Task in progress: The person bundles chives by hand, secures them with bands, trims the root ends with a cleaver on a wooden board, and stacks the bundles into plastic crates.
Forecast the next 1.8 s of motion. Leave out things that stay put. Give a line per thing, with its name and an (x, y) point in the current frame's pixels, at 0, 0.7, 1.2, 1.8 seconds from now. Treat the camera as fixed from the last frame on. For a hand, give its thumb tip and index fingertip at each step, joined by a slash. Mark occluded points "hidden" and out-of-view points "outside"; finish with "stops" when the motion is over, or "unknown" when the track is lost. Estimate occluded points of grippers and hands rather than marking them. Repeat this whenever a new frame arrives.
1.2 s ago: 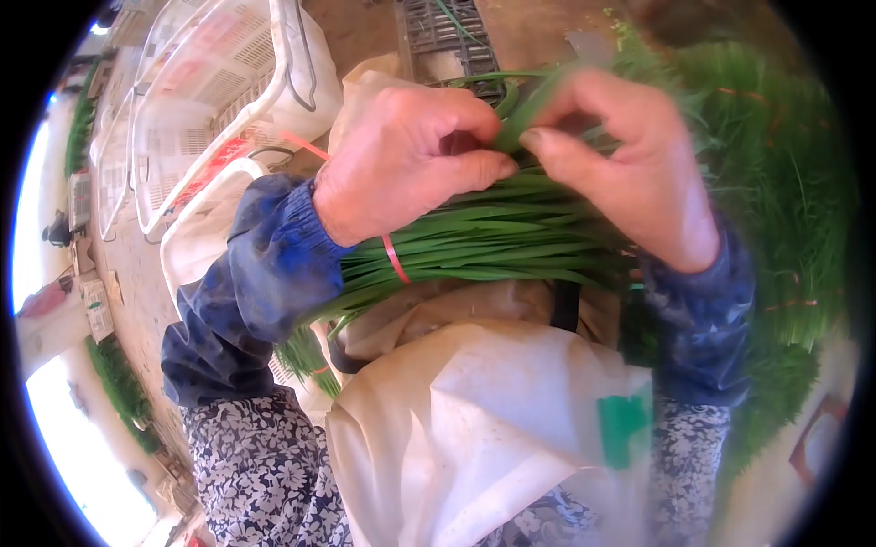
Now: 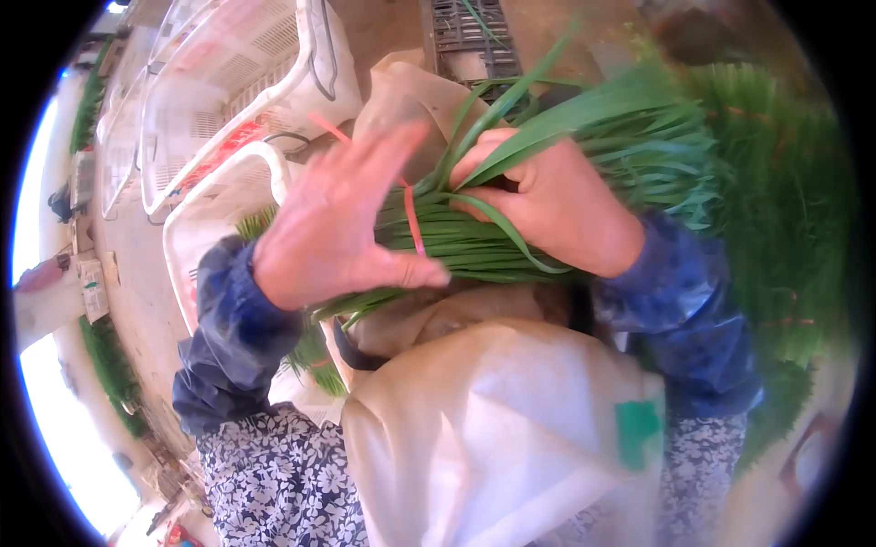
chive bundle with red band: (506, 219) (497, 242) (508, 234) (520, 184)
few loose chive leaves: (513, 148) (368, 176) (379, 195) hidden
left hand: (423, 250)/(413, 129) (418, 286)/(427, 209) (425, 291)/(432, 225) (409, 236)/(427, 141)
right hand: (468, 201)/(463, 179) (394, 196)/(386, 176) (393, 173)/(399, 149) (617, 261)/(618, 250)

